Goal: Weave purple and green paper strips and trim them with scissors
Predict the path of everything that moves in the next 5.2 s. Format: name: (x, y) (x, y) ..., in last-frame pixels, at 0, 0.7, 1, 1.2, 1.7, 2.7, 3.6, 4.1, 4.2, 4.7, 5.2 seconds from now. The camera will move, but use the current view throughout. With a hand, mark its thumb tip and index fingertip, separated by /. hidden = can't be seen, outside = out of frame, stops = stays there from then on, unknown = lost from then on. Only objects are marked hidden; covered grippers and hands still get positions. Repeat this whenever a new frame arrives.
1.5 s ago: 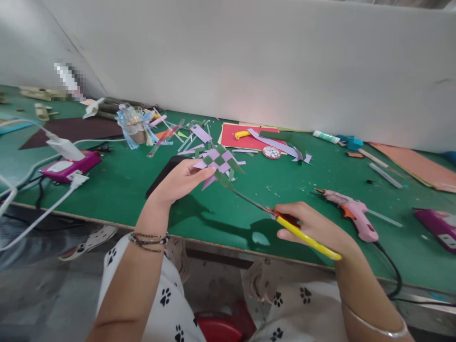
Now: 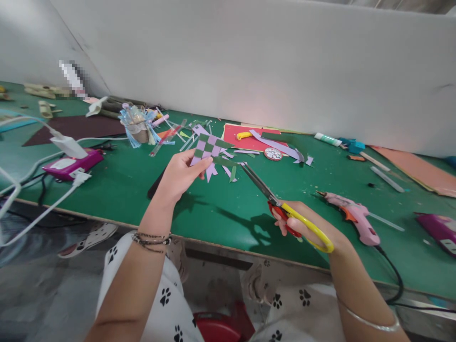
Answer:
purple and green woven paper: (209, 151) (209, 149) (208, 151) (208, 152) (209, 154) (217, 158) (221, 163) stops
scissors with yellow and red handles: (278, 202) (276, 205) (278, 206) (281, 206) (282, 207) (279, 219) stops
left hand: (211, 160)/(204, 171) (209, 158)/(204, 170) (210, 158)/(201, 172) (208, 158)/(198, 174) (213, 163)/(213, 162) (216, 169)/(209, 176) (221, 174)/(214, 181) (222, 173)/(216, 180) (223, 173)/(217, 180) (222, 169)/(212, 184) (222, 170)/(216, 181)
right hand: (287, 220)/(284, 225) (284, 221)/(285, 226) (285, 223)/(289, 226) (289, 225)/(293, 226) (289, 225)/(293, 225) (284, 242)/(290, 233) (280, 244)/(288, 236) (279, 244)/(290, 236) (280, 244)/(291, 235) (281, 242)/(292, 235) (282, 244)/(295, 235)

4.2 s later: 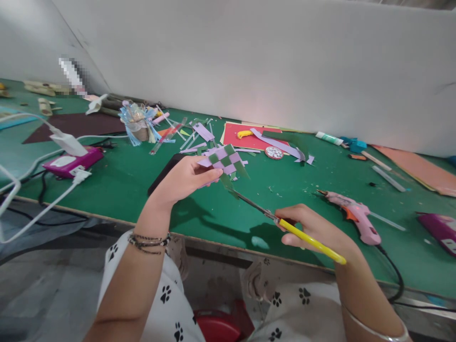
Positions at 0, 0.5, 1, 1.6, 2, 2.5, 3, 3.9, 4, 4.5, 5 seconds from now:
purple and green woven paper: (224, 161) (225, 161) (225, 161) (224, 162) (222, 163) (218, 159) (209, 147) (210, 149) (210, 149) (214, 151) (222, 154)
scissors with yellow and red handles: (276, 219) (278, 220) (280, 219) (280, 219) (282, 219) (283, 214) (269, 202) (257, 189) stops
left hand: (224, 172)/(218, 178) (223, 168)/(213, 182) (223, 168)/(216, 179) (221, 169)/(216, 175) (219, 168)/(211, 178) (217, 165)/(212, 170) (208, 156)/(203, 162) (208, 156)/(209, 158) (209, 156)/(209, 155) (217, 158)/(213, 160) (231, 158)/(225, 161)
right hand: (281, 243)/(292, 234) (282, 242)/(293, 234) (283, 244)/(295, 234) (284, 243)/(295, 234) (285, 243)/(295, 233) (288, 235)/(295, 229) (262, 213)/(283, 220) (249, 198)/(267, 206) (250, 196)/(267, 205) (257, 191)/(259, 206) (254, 201)/(252, 206)

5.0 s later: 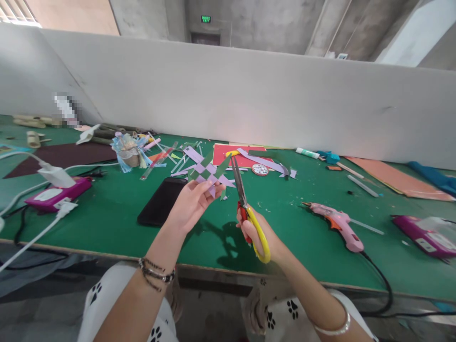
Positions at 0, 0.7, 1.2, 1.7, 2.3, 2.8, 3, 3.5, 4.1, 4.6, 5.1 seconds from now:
purple and green woven paper: (208, 178) (214, 180) (220, 189) (213, 185) (199, 187) (225, 201) (228, 201) (230, 194) (190, 176) (174, 173) (180, 174)
scissors with yellow and red handles: (244, 203) (244, 208) (246, 210) (243, 210) (258, 201) (280, 203) (288, 201) (294, 203) (260, 202) (247, 220) (245, 220)
left hand: (216, 180)/(211, 184) (225, 184)/(219, 187) (235, 195)/(232, 197) (224, 193)/(222, 200) (209, 190)/(205, 192) (217, 196)/(222, 207) (224, 200)/(227, 212) (226, 182)/(239, 189) (208, 180)/(203, 192) (199, 172)/(189, 175) (201, 173)/(197, 174)
right hand: (240, 220)/(240, 224) (237, 228)/(241, 226) (240, 226)/(247, 226) (237, 226)/(246, 228) (257, 213)/(256, 221) (255, 210)/(258, 212) (255, 206)/(265, 209) (261, 199)/(273, 203) (254, 213)/(253, 224) (235, 238)/(251, 232) (243, 237)/(250, 236)

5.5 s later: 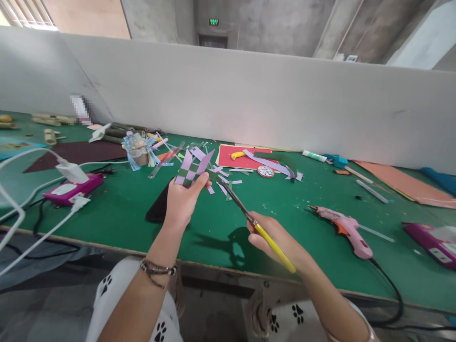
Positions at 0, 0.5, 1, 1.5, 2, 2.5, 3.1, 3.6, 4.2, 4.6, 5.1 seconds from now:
purple and green woven paper: (189, 173) (195, 174) (197, 175) (195, 175) (200, 177) (200, 178) (199, 178) (199, 178) (205, 180) stops
left hand: (206, 173)/(203, 177) (212, 177)/(209, 181) (215, 177)/(212, 179) (214, 175)/(210, 175) (220, 177)/(217, 180) (221, 177)/(218, 178) (218, 176)/(216, 178) (218, 177)/(216, 177) (224, 180)/(220, 180) stops
right hand: (250, 235)/(256, 235) (249, 232)/(257, 234) (246, 231)/(258, 233) (245, 229)/(256, 233) (246, 227)/(257, 233) (247, 226)/(259, 234) (247, 226)/(260, 235) (247, 227)/(259, 235) (249, 227)/(254, 235) (248, 221)/(252, 235) (247, 220)/(253, 237)

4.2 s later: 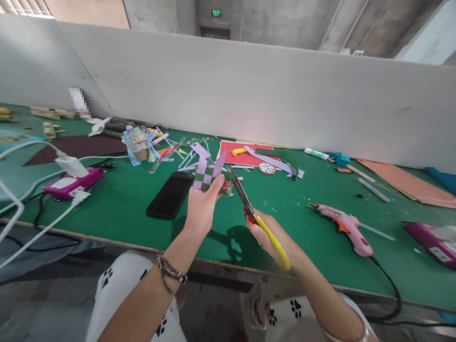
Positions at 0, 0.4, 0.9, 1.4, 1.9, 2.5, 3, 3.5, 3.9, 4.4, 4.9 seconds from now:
purple and green woven paper: (206, 176) (207, 176) (208, 177) (207, 176) (213, 177) (217, 178) (209, 175) (202, 171) stops
scissors with yellow and red handles: (252, 211) (250, 209) (251, 210) (250, 212) (251, 211) (253, 207) (263, 204) (256, 216) stops
left hand: (226, 176)/(222, 176) (228, 175)/(221, 175) (227, 174)/(222, 178) (226, 174)/(219, 180) (231, 177)/(226, 181) (232, 176)/(229, 181) (222, 172)/(220, 179) (216, 171)/(213, 181) stops
right hand: (251, 224)/(255, 232) (250, 218)/(253, 232) (249, 216)/(254, 234) (248, 226)/(252, 232) (249, 220)/(252, 232) (256, 216)/(253, 232) (264, 211)/(260, 226) (254, 229)/(259, 232) stops

